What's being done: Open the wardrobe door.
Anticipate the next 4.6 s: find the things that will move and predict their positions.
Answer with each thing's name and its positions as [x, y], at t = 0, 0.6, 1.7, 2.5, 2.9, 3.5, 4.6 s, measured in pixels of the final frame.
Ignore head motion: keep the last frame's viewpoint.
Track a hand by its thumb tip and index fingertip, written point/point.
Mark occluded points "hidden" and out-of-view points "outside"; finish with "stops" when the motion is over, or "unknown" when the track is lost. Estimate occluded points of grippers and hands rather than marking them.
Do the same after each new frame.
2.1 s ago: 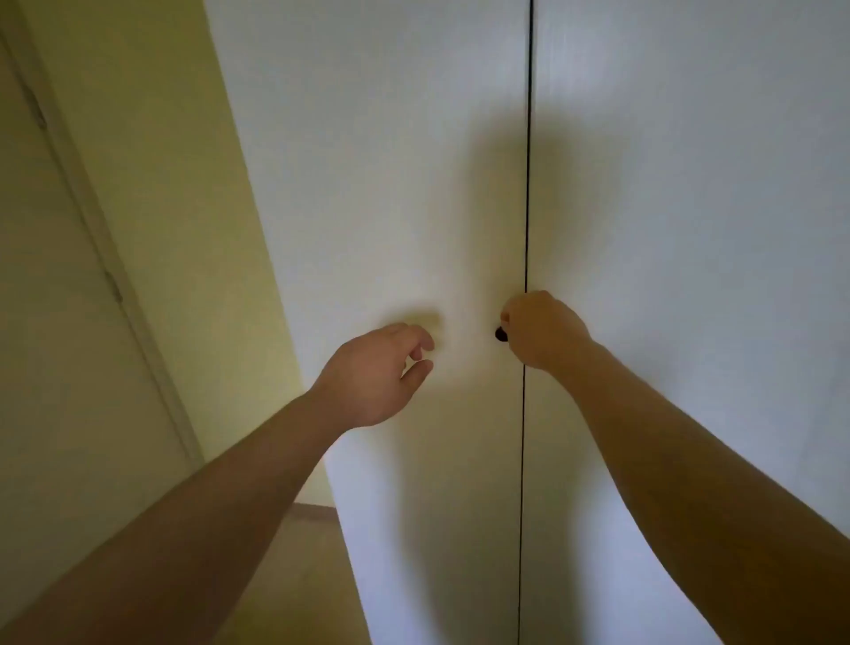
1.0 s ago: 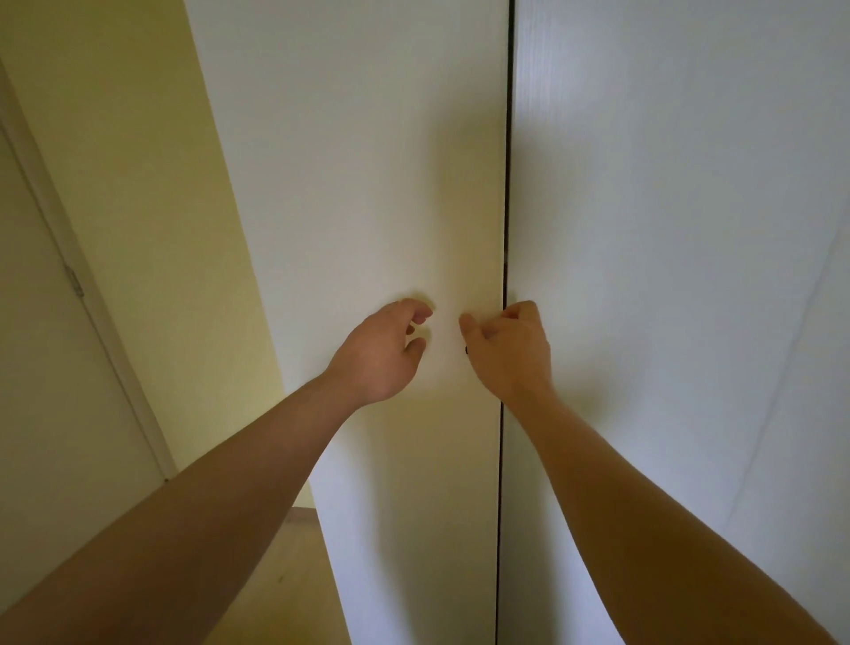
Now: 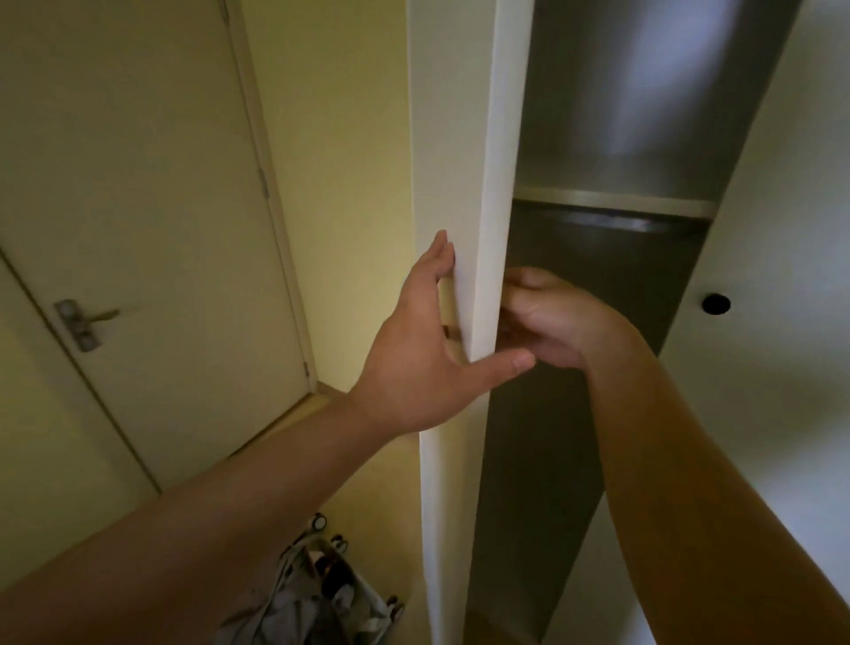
white wardrobe door with black knob: [458, 293] [332, 317] [298, 622] stops
white wardrobe door with black knob: [770, 346] [770, 346] [770, 346] outside hidden hidden hidden
left hand: [525, 350]/[453, 244] [281, 349]/[288, 303] [569, 286]/[585, 281] [734, 326]/[751, 341] outside outside [161, 364]/[173, 387]
right hand: [470, 286]/[460, 289] [301, 269]/[357, 238] [708, 226]/[688, 214] outside outside unknown

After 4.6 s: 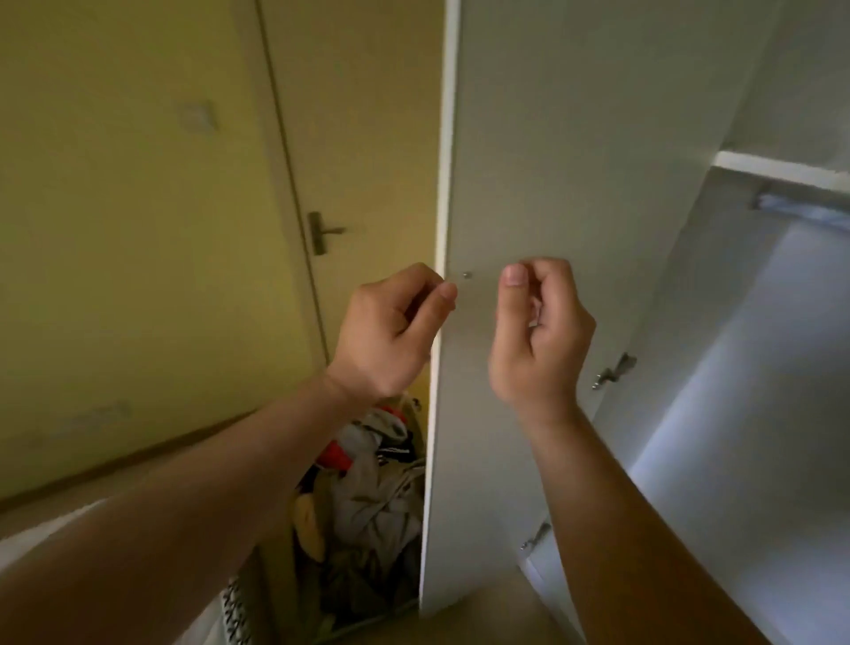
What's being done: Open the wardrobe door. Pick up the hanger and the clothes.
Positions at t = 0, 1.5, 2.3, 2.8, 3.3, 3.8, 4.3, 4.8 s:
white wire hanger: hidden outside outside [171, 581] [318, 454] [318, 441] [326, 432] [319, 429]
left hand: [446, 283]/[445, 306] outside outside [126, 606]/[125, 593] [302, 503]/[293, 528] [301, 475]/[309, 483] [308, 469]/[313, 477] [309, 465]/[314, 474]
right hand: [521, 267]/[509, 286] [168, 614]/[162, 625] outside [210, 555]/[209, 556] [328, 462]/[325, 460] [361, 469]/[365, 478] [373, 501]/[374, 499] [370, 498]/[372, 500]

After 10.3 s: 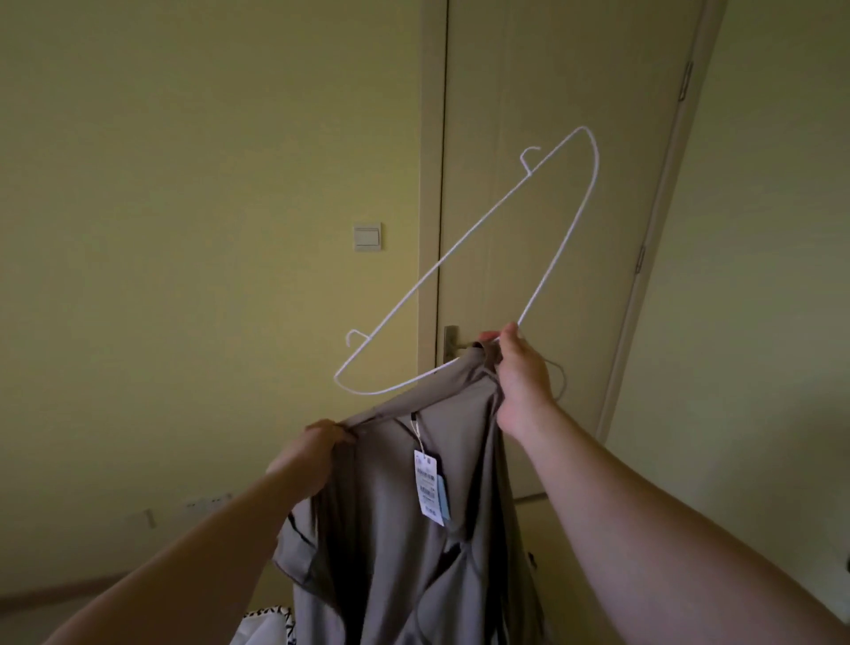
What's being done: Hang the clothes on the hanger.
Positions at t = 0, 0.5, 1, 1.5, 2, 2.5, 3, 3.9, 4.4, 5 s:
white wire hanger: [478, 286] [403, 348] [426, 389] [417, 404] [424, 397] [425, 383] [390, 365] [399, 366] [407, 362] [400, 368]
gray-brown jacket with tags: [405, 519] [381, 501] [390, 488] [412, 493] [408, 505] [416, 507] [396, 497] [404, 494] [422, 491] [395, 514]
left hand: [323, 454]/[355, 446] [293, 402]/[306, 389] [282, 363]/[296, 351] [322, 355]/[340, 337] [388, 370]/[402, 361] [379, 356]/[373, 367] [345, 342]/[346, 350] [354, 358]/[350, 353] [327, 374]/[353, 368] [354, 342]/[346, 357]
right hand: [502, 324]/[474, 342] [452, 343]/[454, 374] [462, 377]/[474, 393] [436, 385]/[448, 393] [424, 364]/[434, 375] [438, 347]/[451, 347] [468, 348]/[487, 356] [455, 342]/[464, 357] [474, 339]/[475, 343] [467, 356]/[467, 362]

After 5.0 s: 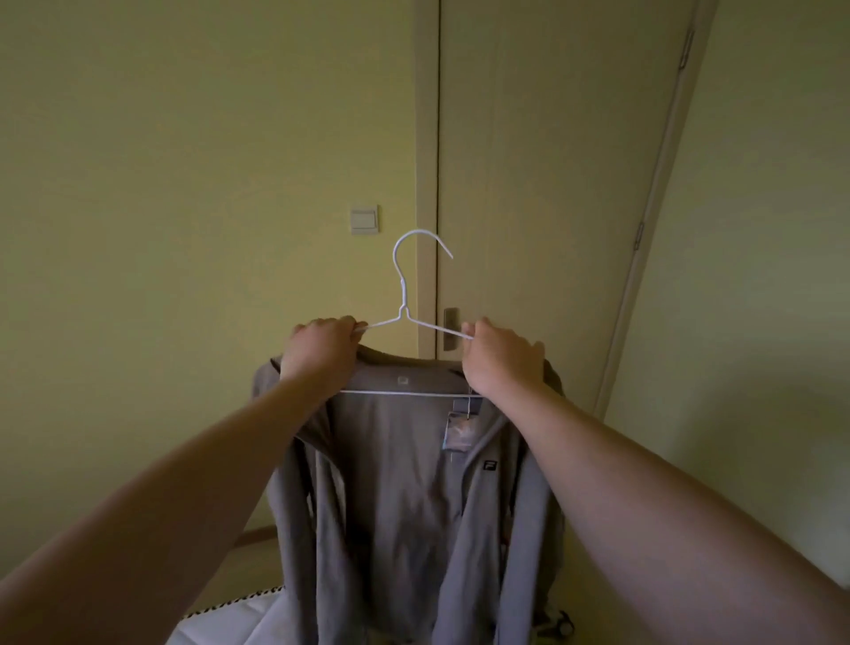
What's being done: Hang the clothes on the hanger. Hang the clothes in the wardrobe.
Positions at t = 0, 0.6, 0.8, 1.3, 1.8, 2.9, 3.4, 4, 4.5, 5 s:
white wire hanger: [405, 350] [399, 405] [383, 428] outside hidden hidden hidden hidden hidden hidden
gray-brown jacket with tags: [405, 492] [393, 573] outside hidden hidden hidden hidden hidden hidden hidden
left hand: [357, 325]/[350, 340] [335, 364]/[344, 360] [300, 377]/[319, 340] [502, 639]/outside unknown
right hand: [472, 335]/[471, 342] [474, 415]/[457, 408] [487, 449]/[453, 439] outside unknown

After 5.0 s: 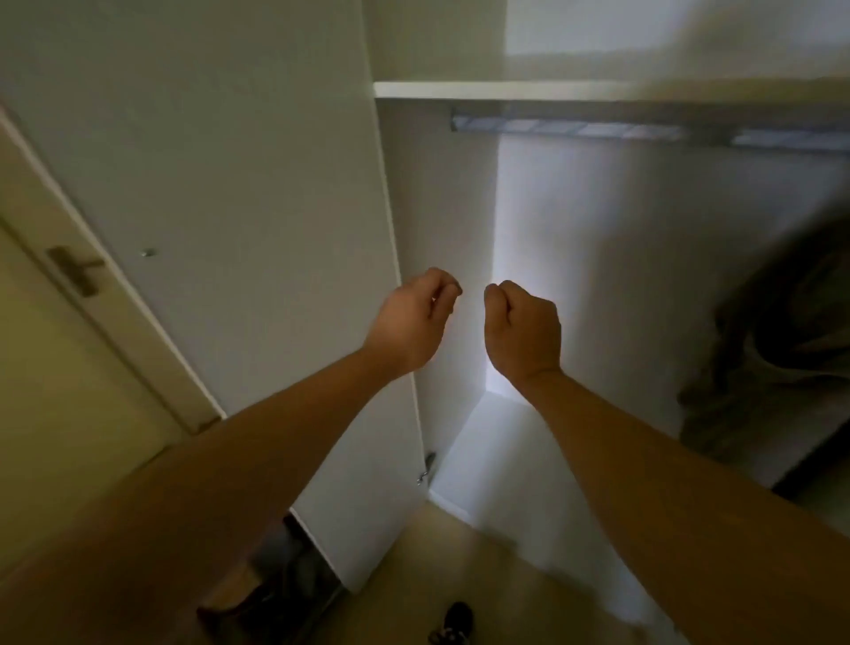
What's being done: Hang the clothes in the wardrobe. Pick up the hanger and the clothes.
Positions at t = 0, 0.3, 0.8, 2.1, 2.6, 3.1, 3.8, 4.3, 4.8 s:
white wire hanger: hidden hidden hidden outside outside outside [204, 550] [171, 564] [71, 518]
purple-gray garment: hidden [266, 526] [266, 526] [266, 526] [266, 526] [266, 526] [270, 530] [249, 535] [148, 447]
left hand: [451, 287]/[455, 297] [128, 405]/[135, 420] outside outside outside outside [195, 550]/[203, 551] [178, 550]/[180, 552] [101, 496]/[92, 497]
right hand: [496, 286]/[498, 322] [181, 393]/[211, 414] outside/[3, 632] outside outside outside [276, 539]/[283, 537] [246, 512]/[256, 515] [130, 384]/[128, 395]

